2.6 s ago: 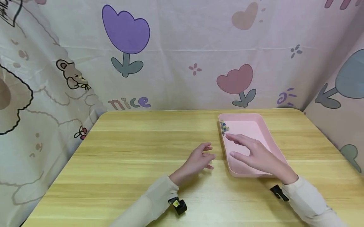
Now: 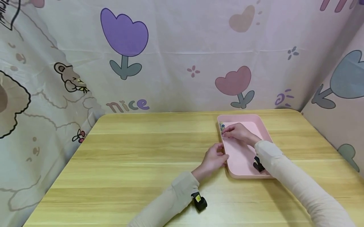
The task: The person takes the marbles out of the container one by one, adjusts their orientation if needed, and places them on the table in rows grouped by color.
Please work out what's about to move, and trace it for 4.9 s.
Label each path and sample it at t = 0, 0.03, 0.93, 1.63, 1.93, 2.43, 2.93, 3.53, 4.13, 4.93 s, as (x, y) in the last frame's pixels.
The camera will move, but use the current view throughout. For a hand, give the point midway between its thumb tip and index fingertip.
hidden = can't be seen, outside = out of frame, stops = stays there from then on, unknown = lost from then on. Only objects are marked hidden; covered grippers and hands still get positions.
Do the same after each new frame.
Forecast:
dark blue-green glass marble: (223, 134) (223, 134) (223, 134) (223, 133) (223, 133) (222, 129) (219, 129) (222, 130) (223, 140) (220, 167)
right hand: (220, 136) (220, 136) (220, 136) (220, 136) (221, 134) (221, 129) (218, 131) (222, 131) (221, 141) (219, 169)

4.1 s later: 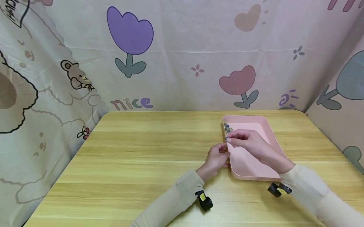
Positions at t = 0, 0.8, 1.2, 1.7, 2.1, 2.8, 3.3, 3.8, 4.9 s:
dark blue-green glass marble: (226, 139) (223, 165) (222, 176) (218, 185) (216, 190) (215, 193) stops
right hand: (225, 140) (222, 168) (220, 178) (215, 188) (213, 193) (213, 197) (212, 198) (212, 197) (215, 194)

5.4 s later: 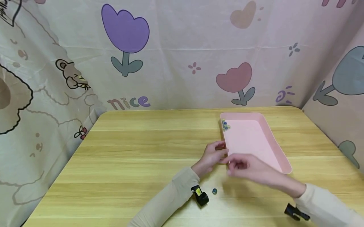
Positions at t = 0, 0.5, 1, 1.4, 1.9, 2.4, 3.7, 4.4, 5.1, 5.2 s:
right hand: (223, 170) (235, 136) (233, 124) (230, 118) (228, 127) (227, 129) (224, 129) stops

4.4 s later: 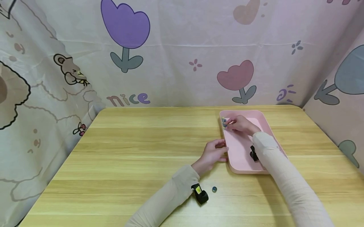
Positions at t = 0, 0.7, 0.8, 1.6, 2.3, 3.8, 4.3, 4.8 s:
dark blue-green glass marble: (226, 125) (226, 125) (226, 125) (226, 120) (226, 120) (225, 141) (226, 149) (227, 157)
right hand: (224, 127) (225, 126) (225, 126) (224, 119) (224, 119) (223, 143) (224, 152) (224, 159)

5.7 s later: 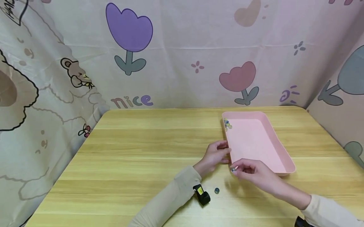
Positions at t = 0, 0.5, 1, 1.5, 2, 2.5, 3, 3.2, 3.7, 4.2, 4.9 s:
dark blue-green glass marble: (233, 169) (232, 179) (231, 185) (230, 189) stops
right hand: (230, 173) (231, 183) (230, 191) (227, 193) (226, 195) (226, 196) (226, 196) (225, 195) (226, 195) (232, 196) (236, 179)

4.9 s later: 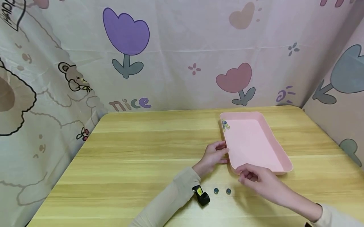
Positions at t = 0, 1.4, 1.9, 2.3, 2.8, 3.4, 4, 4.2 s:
right hand: (234, 178) (232, 122) (227, 117) (226, 118) (223, 121) (223, 125) stops

